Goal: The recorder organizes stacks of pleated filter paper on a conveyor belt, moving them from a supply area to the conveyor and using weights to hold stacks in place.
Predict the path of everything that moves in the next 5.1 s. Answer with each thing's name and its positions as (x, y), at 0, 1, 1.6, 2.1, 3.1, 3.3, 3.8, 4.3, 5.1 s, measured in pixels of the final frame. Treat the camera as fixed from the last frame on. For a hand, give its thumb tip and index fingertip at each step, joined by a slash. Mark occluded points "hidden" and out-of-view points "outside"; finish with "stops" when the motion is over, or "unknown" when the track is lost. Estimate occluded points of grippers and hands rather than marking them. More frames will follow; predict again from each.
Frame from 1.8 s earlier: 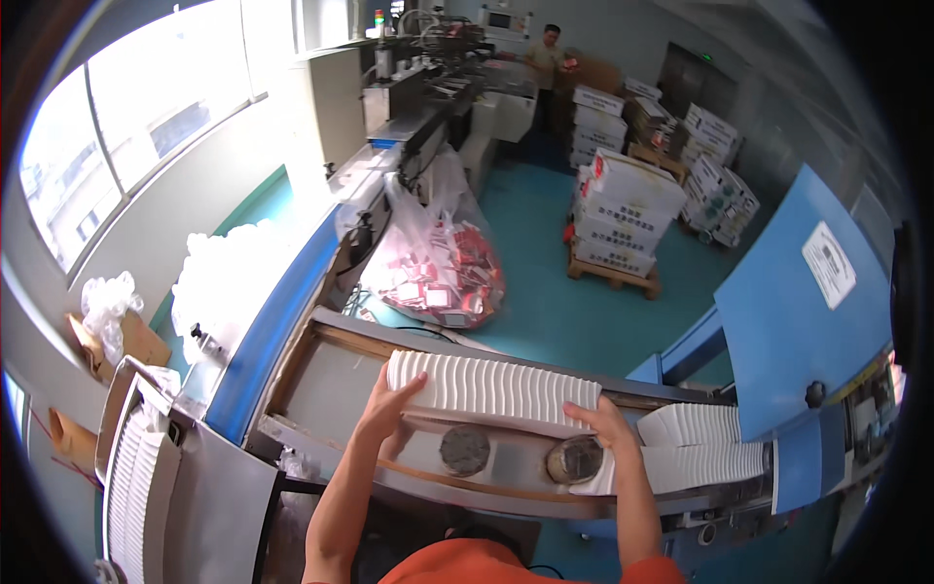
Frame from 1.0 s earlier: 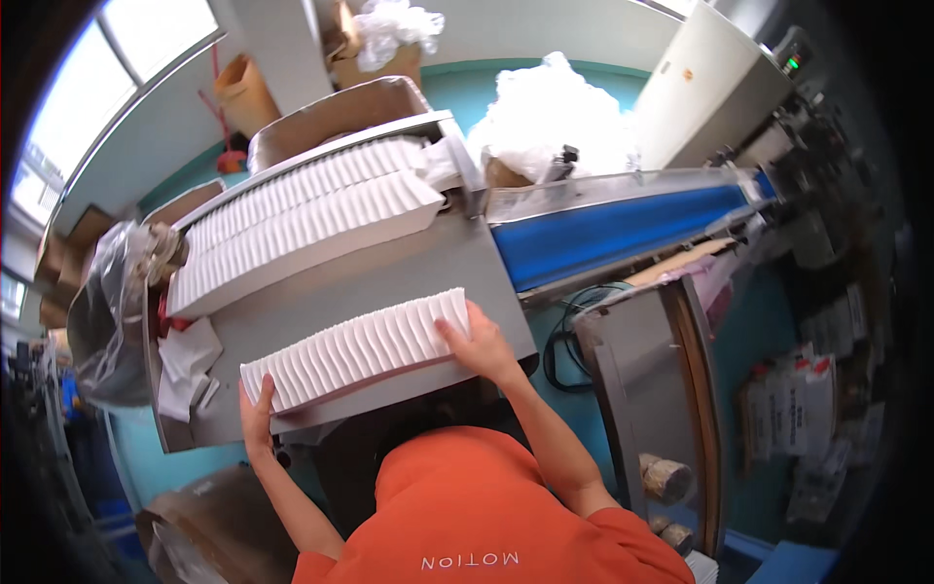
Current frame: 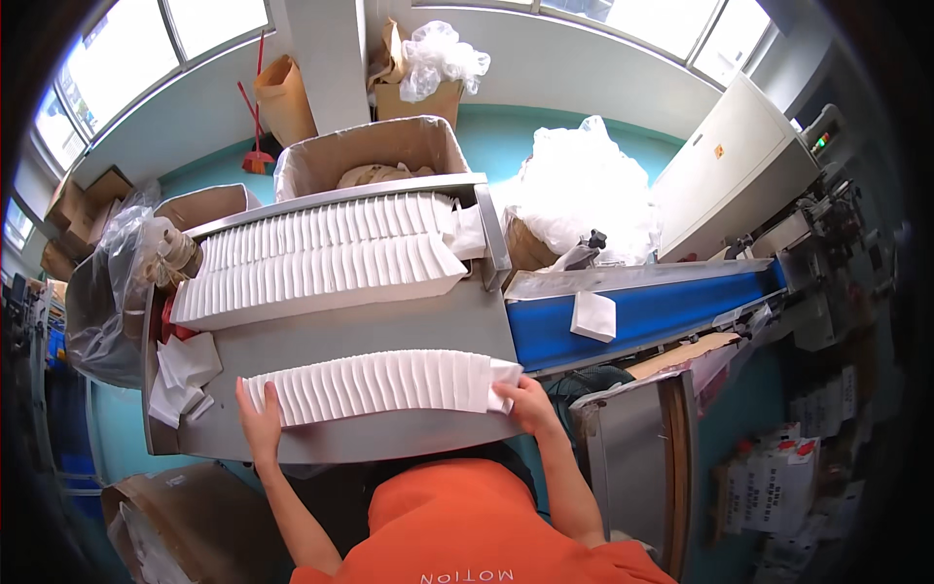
long stack of white pleated paper: (376, 384) (378, 378) (387, 374) (390, 372) (399, 373) (395, 372) (400, 374) (407, 374) (414, 373)
left hand: (262, 385)/(238, 378) (266, 372)/(250, 371) (294, 366)/(260, 360) (304, 364)/(269, 355) (321, 362)/(284, 350) (325, 361)/(287, 349) (343, 362)/(300, 346) (345, 361)/(302, 345) (363, 365)/(316, 345)
right hand: (494, 381)/(490, 377) (483, 361)/(473, 364) (489, 363)/(476, 369) (480, 359)/(474, 362) (499, 354)/(493, 355) (476, 359)/(471, 361) (473, 360)/(474, 359) (492, 373)/(482, 380) (482, 359)/(475, 363)

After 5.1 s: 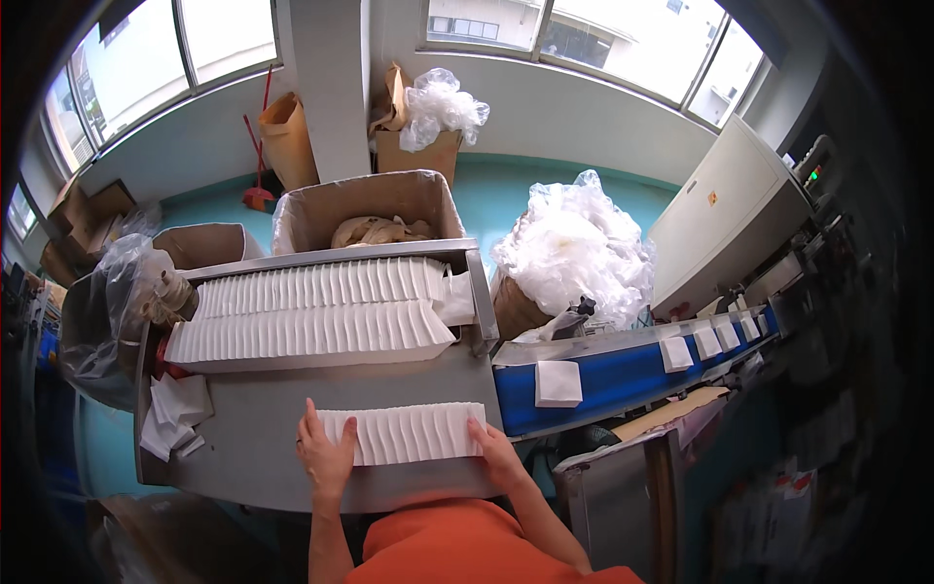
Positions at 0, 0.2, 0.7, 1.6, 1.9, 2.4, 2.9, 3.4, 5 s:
long stack of white pleated paper: (401, 434) (399, 437) (398, 436) (403, 436) (413, 435) (413, 435) (418, 435) (425, 437) (417, 440)
left hand: (352, 424)/(306, 401) (346, 423)/(300, 401) (352, 424)/(305, 401) (363, 425)/(316, 399) (384, 433)/(335, 400) (379, 429)/(329, 398) (402, 434)/(349, 399) (411, 441)/(359, 400) (418, 440)/(367, 401)
right hand: (469, 422)/(462, 425) (484, 439)/(477, 435) (468, 426)/(455, 429) (476, 438)/(469, 439) (467, 423)/(466, 425) (471, 437)/(461, 440) (463, 423)/(459, 425) (469, 424)/(468, 423) (468, 447)/(459, 449)

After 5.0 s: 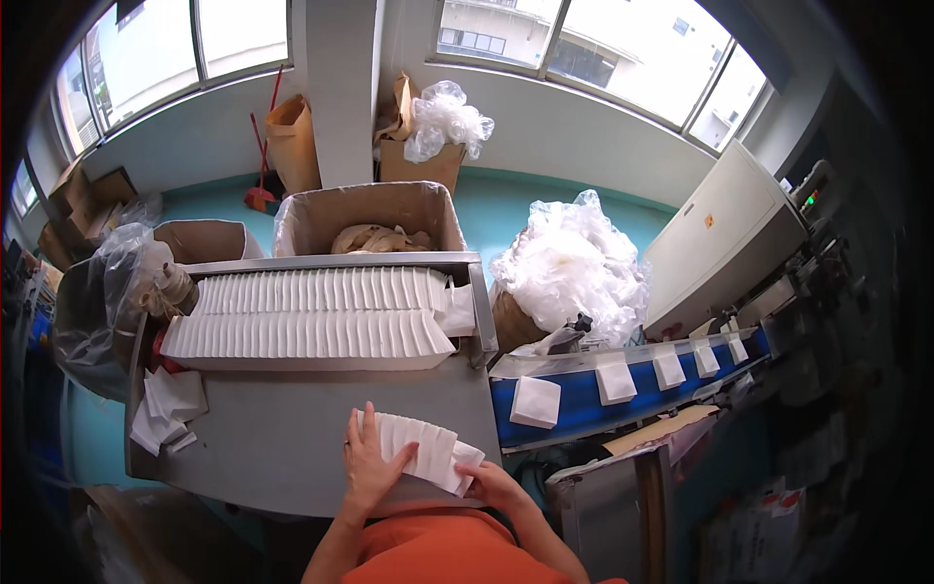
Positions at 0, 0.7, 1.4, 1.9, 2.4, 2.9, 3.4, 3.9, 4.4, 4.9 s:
long stack of white pleated paper: (413, 447) (414, 445) (432, 445) (422, 443) (425, 445) (436, 447) (443, 450) (400, 431) (483, 421) (603, 433)
left hand: (415, 446)/(365, 407) (422, 452)/(374, 409) (437, 462)/(401, 413) (440, 463)/(405, 413) (445, 466)/(407, 416) (446, 465)/(409, 424) (443, 462)/(426, 432) (399, 443)/(396, 429) (470, 418)/(461, 405) (568, 514)/(578, 498)
right hand: (462, 456)/(453, 458) (477, 447)/(465, 447) (485, 437)/(476, 437) (468, 455)/(463, 452) (462, 456)/(455, 458) (456, 446)/(443, 448) (448, 445)/(445, 442) (456, 451)/(454, 443) (490, 480)/(479, 478) outside

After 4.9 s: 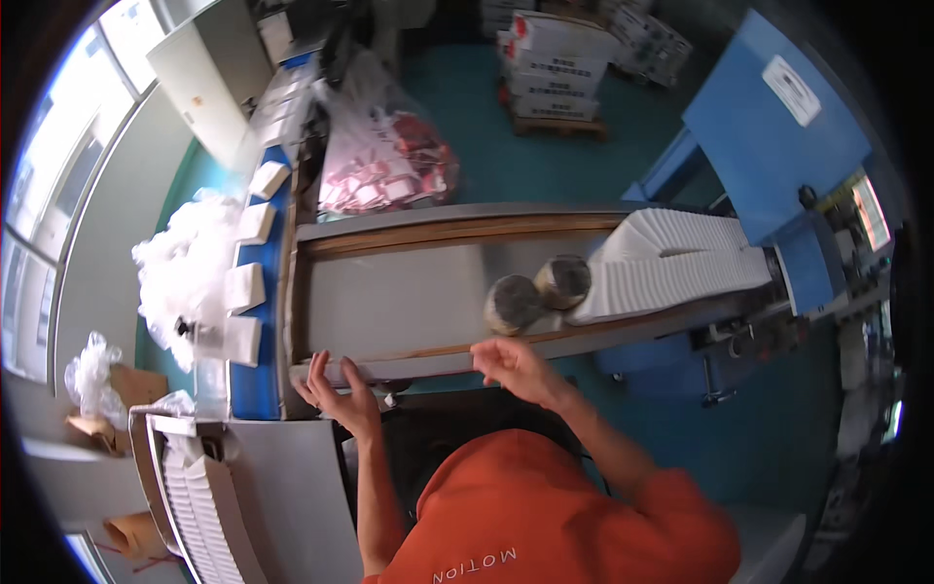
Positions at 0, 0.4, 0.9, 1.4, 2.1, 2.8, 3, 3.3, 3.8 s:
long stack of white pleated paper: (664, 283) (664, 283) (664, 283) (664, 283) (641, 291) (633, 291) (629, 290) (630, 289) (542, 299)
tape-wrapped cylindrical weight: (512, 304) (502, 291) (542, 242) (591, 240) stops
left hand: (342, 366)/(323, 357) (518, 313)/(498, 265) (550, 251)/(539, 222) (581, 251)/(574, 229) (545, 289)/(540, 288) (562, 301)/(541, 293) (565, 300)/(544, 294) (564, 301)/(543, 295) (448, 306)/(425, 298)
right hand: (478, 363)/(475, 359) (640, 281)/(648, 271) (602, 250)/(613, 233) (606, 260)/(618, 240) (720, 276)/(732, 274) (720, 275)/(730, 273) (719, 275)/(727, 275) (719, 272)/(724, 275) (619, 296)/(627, 283)

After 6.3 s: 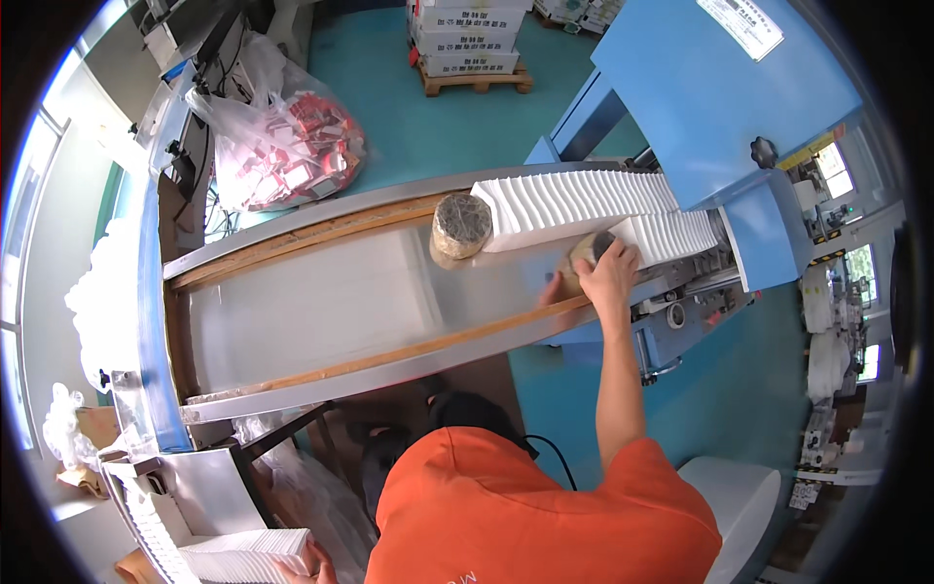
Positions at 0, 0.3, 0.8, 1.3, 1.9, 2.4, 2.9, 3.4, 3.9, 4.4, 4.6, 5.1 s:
long stack of white pleated paper: (248, 556) (248, 554) (253, 552) (248, 551) (253, 565) (248, 552) (250, 555) (238, 552) (236, 548) (243, 537) (232, 551) (229, 542)
left hand: (290, 557)/(278, 549) (296, 559)/(281, 548) (322, 577)/(325, 567) (191, 537)/(188, 548) outside outside outside outside outside outside outside outside
right hand: (571, 260)/(608, 238) (331, 406)/(330, 379) (292, 538)/(305, 528) (274, 531)/(290, 527) (192, 485)/(198, 470) (187, 468)/(194, 456) (190, 469)/(202, 467) (186, 475)/(197, 473) (192, 483)/(197, 473) (182, 443)/(192, 439) (187, 489)/(192, 475) (182, 458)/(193, 453)

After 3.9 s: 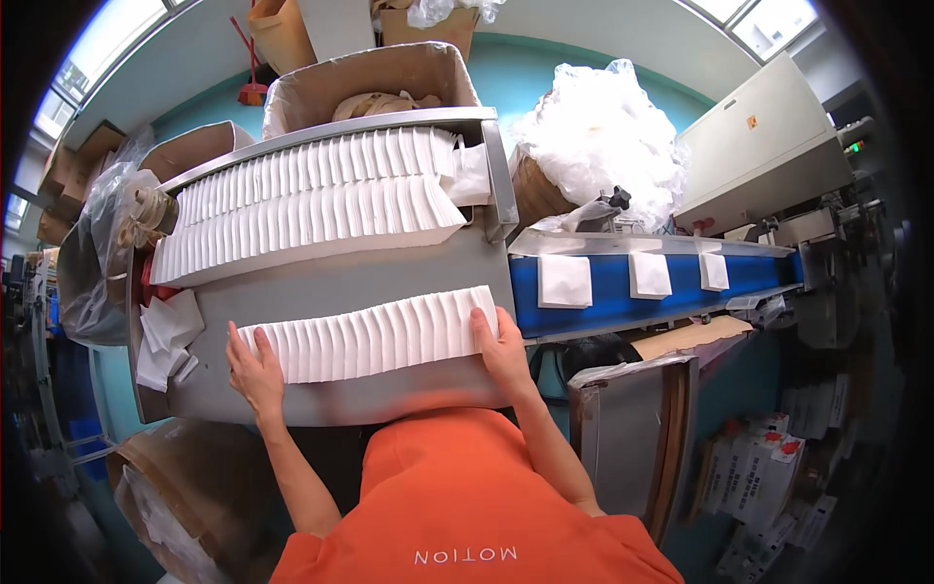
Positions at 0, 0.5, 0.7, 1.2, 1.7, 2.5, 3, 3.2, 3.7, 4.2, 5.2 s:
long stack of white pleated paper: (371, 339) (376, 333) (369, 335) (382, 334) (387, 333) (390, 335) (396, 330) (388, 330) (390, 331) (391, 331) (402, 334)
left hand: (256, 333)/(229, 324) (261, 329)/(236, 318) (264, 326)/(239, 313) (274, 322)/(249, 308) (283, 320)/(256, 304) (297, 315)/(270, 298) (298, 312)/(270, 295) (300, 311)/(272, 294) (301, 311)/(273, 295) (309, 309)/(280, 294) (336, 315)/(298, 295)
right hand: (477, 315)/(479, 310) (524, 310)/(516, 309) (473, 310)/(477, 302) (509, 308)/(502, 309) (521, 313)/(512, 313) (499, 324)/(504, 317) (505, 300)/(498, 304) (485, 310)/(473, 311) (494, 330)/(488, 326) (482, 314)/(470, 317) (485, 314)/(484, 311)

